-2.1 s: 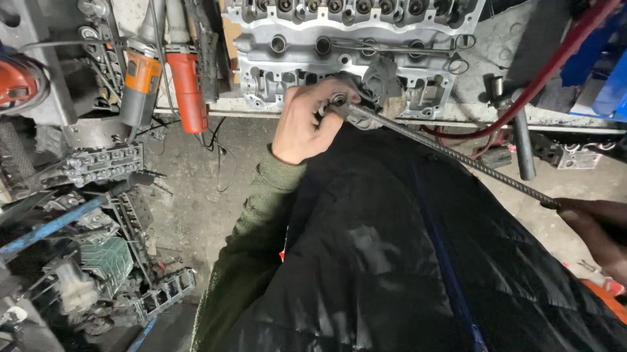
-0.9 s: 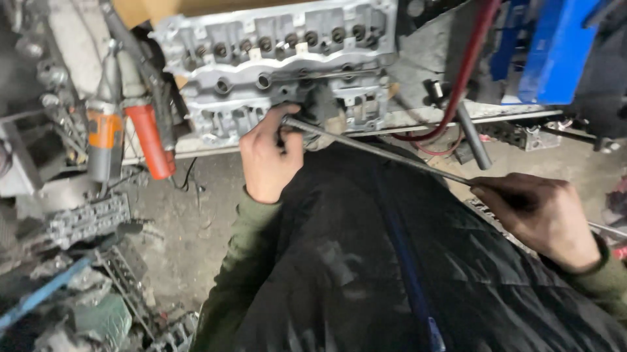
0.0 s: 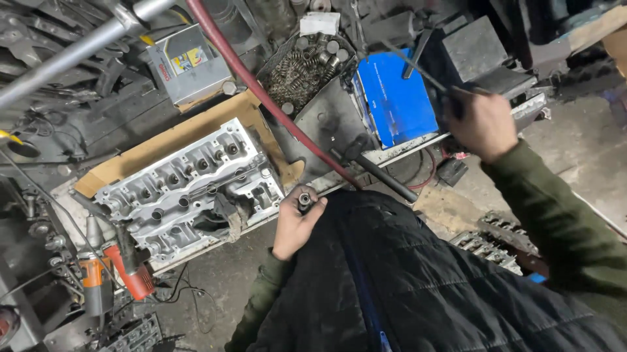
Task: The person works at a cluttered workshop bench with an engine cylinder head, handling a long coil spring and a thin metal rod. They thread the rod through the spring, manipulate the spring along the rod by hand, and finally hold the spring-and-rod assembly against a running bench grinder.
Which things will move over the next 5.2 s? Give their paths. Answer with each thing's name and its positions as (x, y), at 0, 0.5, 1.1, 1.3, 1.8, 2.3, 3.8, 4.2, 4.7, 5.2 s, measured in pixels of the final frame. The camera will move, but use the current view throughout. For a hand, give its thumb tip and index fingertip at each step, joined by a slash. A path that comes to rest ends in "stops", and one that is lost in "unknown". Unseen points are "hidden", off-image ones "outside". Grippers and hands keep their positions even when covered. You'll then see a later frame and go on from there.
long thin ribbed metal rod: (436, 84) (407, 65) (405, 61) stops
small dark metal socket tool: (305, 200) (320, 217) (314, 234) (341, 239) (365, 255) (438, 242) (472, 108) (480, 164) (450, 235) (326, 268)
left hand: (323, 200)/(316, 201) (329, 205)/(327, 224) (316, 217)/(320, 231) (341, 230)/(339, 238) (370, 249)/(364, 256) (436, 227)/(428, 239) (489, 84)/(469, 103) (484, 144)/(470, 160) (466, 230)/(441, 234) (315, 269)/(322, 278)
right hand: (443, 101)/(450, 97) (360, 72)/(368, 63) (339, 238)/(330, 226) (348, 250)/(342, 233) (367, 260)/(364, 246) (432, 256)/(431, 230) (474, 122)/(472, 116) (482, 185)/(485, 160) (441, 243)/(443, 230) (327, 265)/(322, 251)

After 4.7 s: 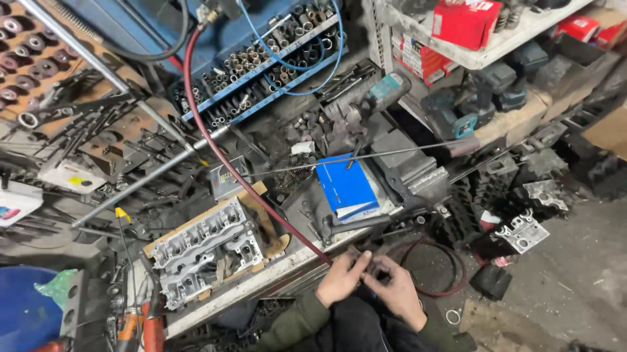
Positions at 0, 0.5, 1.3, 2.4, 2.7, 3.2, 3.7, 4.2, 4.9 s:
small dark metal socket tool: (368, 267) (281, 310) (188, 334) (154, 287) (152, 291) (151, 290) (149, 294) (146, 293) (139, 299)
left hand: (367, 253)/(363, 268) (264, 299)/(276, 320) (180, 327)/(199, 329) (142, 284)/(161, 287) (137, 286)/(160, 295) (142, 285)/(162, 293) (142, 293)/(146, 310) (139, 290)/(155, 296) (137, 295)/(150, 300)
right hand: (364, 276)/(368, 266) (286, 313)/(285, 299) (185, 339)/(181, 328) (155, 291)/(159, 287) (151, 295)/(156, 291) (145, 294)/(148, 288) (149, 297)/(151, 291) (146, 293)/(147, 287) (146, 298)/(143, 277)

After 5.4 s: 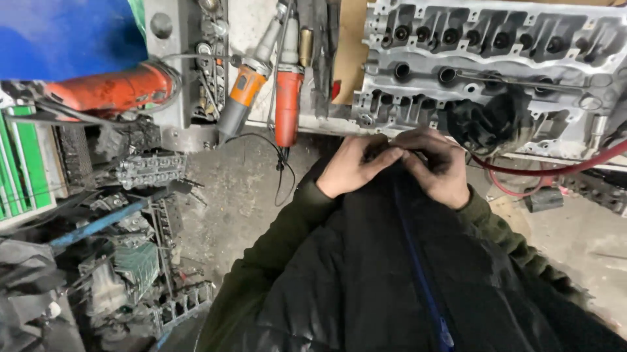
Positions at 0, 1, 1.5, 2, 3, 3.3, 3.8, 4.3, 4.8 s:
small dark metal socket tool: (394, 149) (292, 203) (246, 212) (198, 219) (59, 240) (27, 210) (2, 181) outside outside
left hand: (399, 154)/(390, 146) (290, 209)/(293, 205) (243, 203)/(258, 211) (192, 211)/(209, 212) (68, 237)/(80, 234) (30, 209)/(43, 203) (2, 182)/(18, 180) outside outside
right hand: (407, 156)/(402, 142) (309, 222)/(294, 204) (294, 130)/(302, 119) (306, 120)/(321, 104) (54, 247)/(45, 245) (21, 213)/(16, 209) outside outside outside

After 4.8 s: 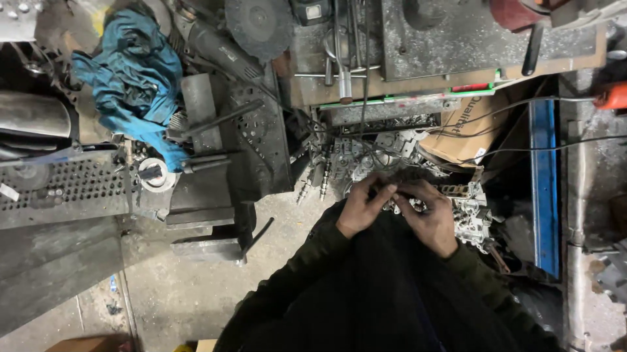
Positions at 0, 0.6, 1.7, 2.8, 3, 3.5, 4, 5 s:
small dark metal socket tool: (389, 186) (333, 189) (403, 191) outside outside outside outside outside
left hand: (393, 188)/(390, 187) (344, 179)/(346, 190) (402, 185)/(395, 196) outside outside outside outside outside
right hand: (397, 199)/(400, 188) (362, 100)/(364, 83) (413, 199)/(419, 184) outside outside outside outside outside

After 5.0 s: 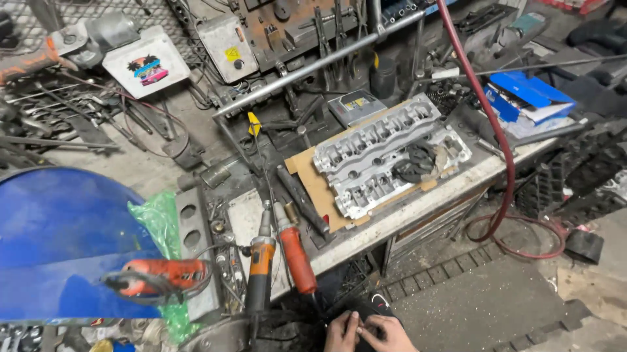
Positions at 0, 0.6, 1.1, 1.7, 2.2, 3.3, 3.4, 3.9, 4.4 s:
small dark metal socket tool: (359, 326) (347, 222) (351, 219) (351, 197) (350, 202) (334, 178) (336, 183) (329, 186) (324, 175)
short steel pilot rod: hidden hidden hidden outside outside (334, 129) (364, 114) (355, 186) (352, 186)
left hand: (355, 314)/(359, 327) (346, 231)/(346, 234) (353, 211)/(365, 221) (354, 194)/(362, 195) (350, 201)/(360, 199) (334, 177)/(337, 182) (325, 176)/(338, 174) (321, 180)/(332, 165) (317, 170)/(329, 161)
right hand: (361, 332)/(366, 329) (362, 210)/(362, 206) (378, 71)/(378, 64) outside outside (345, 117)/(340, 119) (345, 93)/(344, 106) (380, 180)/(370, 198) (376, 183)/(365, 193)

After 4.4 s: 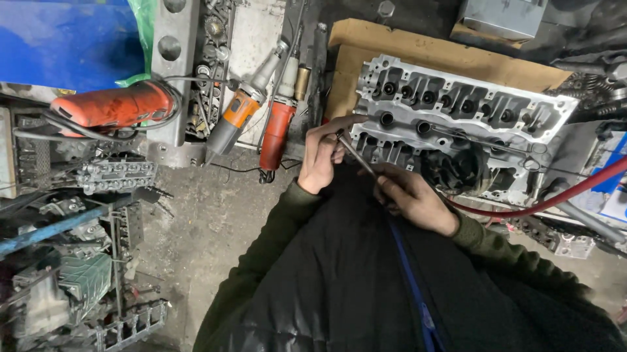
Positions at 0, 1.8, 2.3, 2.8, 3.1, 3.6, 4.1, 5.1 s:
small dark metal socket tool: (339, 137) (346, 104) (344, 98) (333, 103) (348, 112) (322, 102) (341, 114) (349, 152)
short steel pilot rod: (361, 159) outside hidden hidden hidden hidden hidden hidden
short steel pilot rod: hidden hidden hidden hidden outside outside outside (368, 168)
left hand: (334, 132)/(363, 117) (347, 90)/(361, 101) (351, 90)/(362, 103) (343, 93)/(351, 101) (354, 108)/(363, 110) (326, 103)/(340, 103) (353, 111)/(365, 111) (348, 140)/(372, 139)
right hand: (381, 181)/(365, 173) outside unknown

